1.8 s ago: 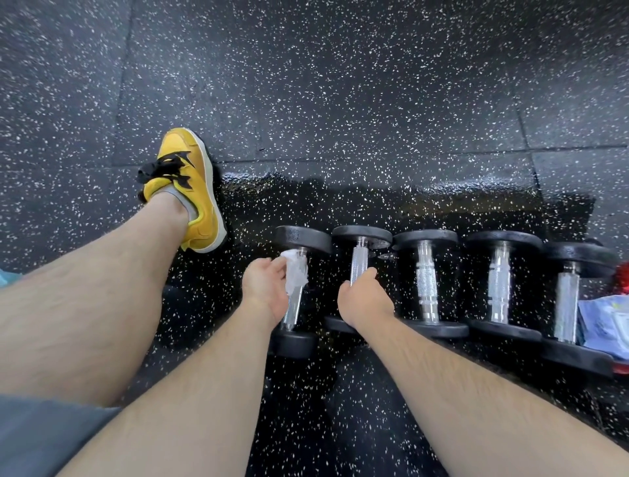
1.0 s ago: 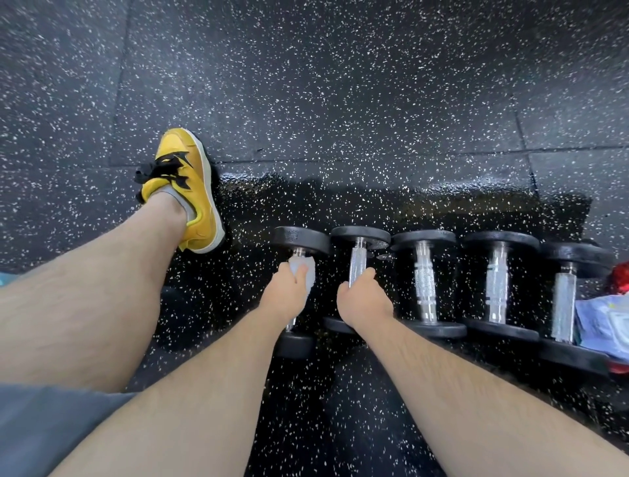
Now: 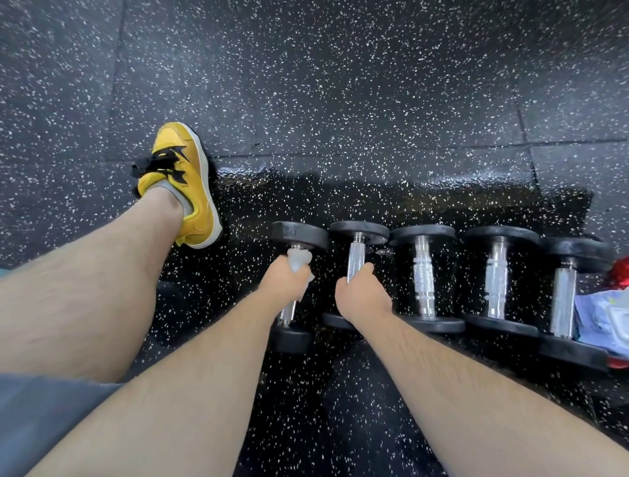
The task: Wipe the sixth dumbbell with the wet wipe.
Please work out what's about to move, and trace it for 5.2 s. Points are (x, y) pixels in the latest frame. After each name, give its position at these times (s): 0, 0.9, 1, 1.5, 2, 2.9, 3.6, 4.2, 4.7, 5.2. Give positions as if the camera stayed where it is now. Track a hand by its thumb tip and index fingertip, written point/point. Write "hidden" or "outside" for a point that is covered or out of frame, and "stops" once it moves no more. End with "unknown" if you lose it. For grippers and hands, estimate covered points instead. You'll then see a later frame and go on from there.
white wet wipe: (301, 264) (294, 285) (298, 269) (290, 266) (296, 261) (295, 267) (289, 317) (285, 314) (298, 312) (292, 313)
left hand: (302, 270)/(303, 281) (285, 272)/(289, 289) (293, 266)/(294, 273) (303, 263)/(290, 262) (304, 261)/(292, 270) (286, 284)/(269, 268) (273, 293)/(272, 297) (269, 303)/(271, 306) (303, 317)/(274, 298) (292, 312)/(283, 299)

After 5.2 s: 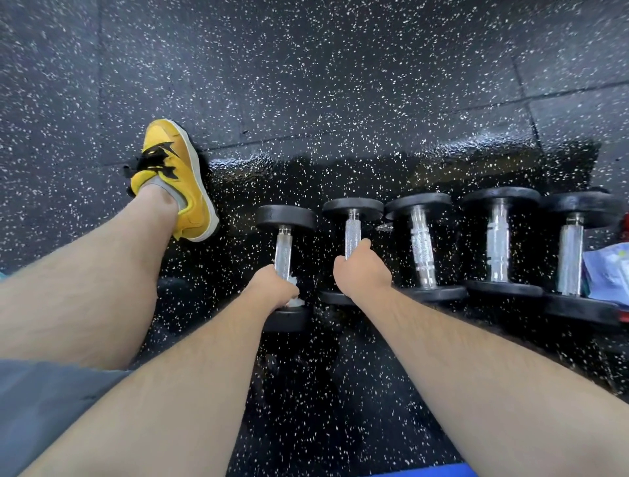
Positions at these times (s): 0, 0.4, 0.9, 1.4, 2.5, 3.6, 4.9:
white wet wipe: (294, 295) (286, 295) (291, 290) (289, 292) (284, 240) (299, 294) (348, 258)
left hand: (294, 294)/(285, 282) (302, 300)/(280, 285) (298, 302)/(277, 287) (293, 291)/(287, 287) (263, 232)/(263, 243) (283, 289)/(274, 290) (352, 262)/(338, 253)

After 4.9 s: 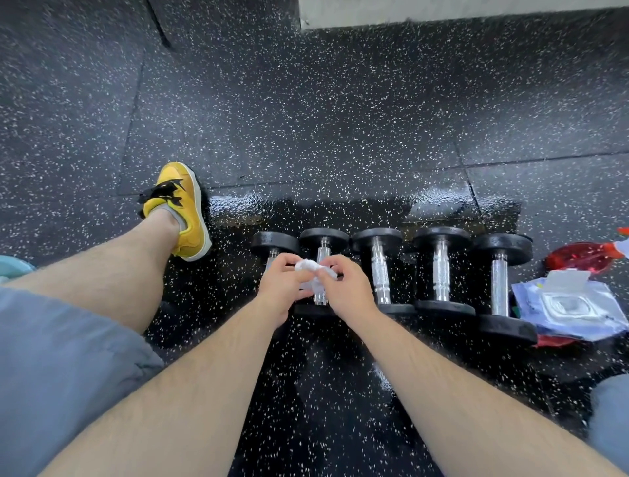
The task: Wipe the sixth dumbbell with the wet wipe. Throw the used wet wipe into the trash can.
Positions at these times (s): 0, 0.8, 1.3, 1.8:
white wet wipe: (313, 270) (313, 255) (302, 178) outside
left hand: (317, 275)/(306, 267) (314, 250)/(313, 249) (296, 181)/(295, 174) outside
right hand: (322, 269)/(318, 269) (319, 245)/(323, 244) (297, 180)/(299, 169) outside

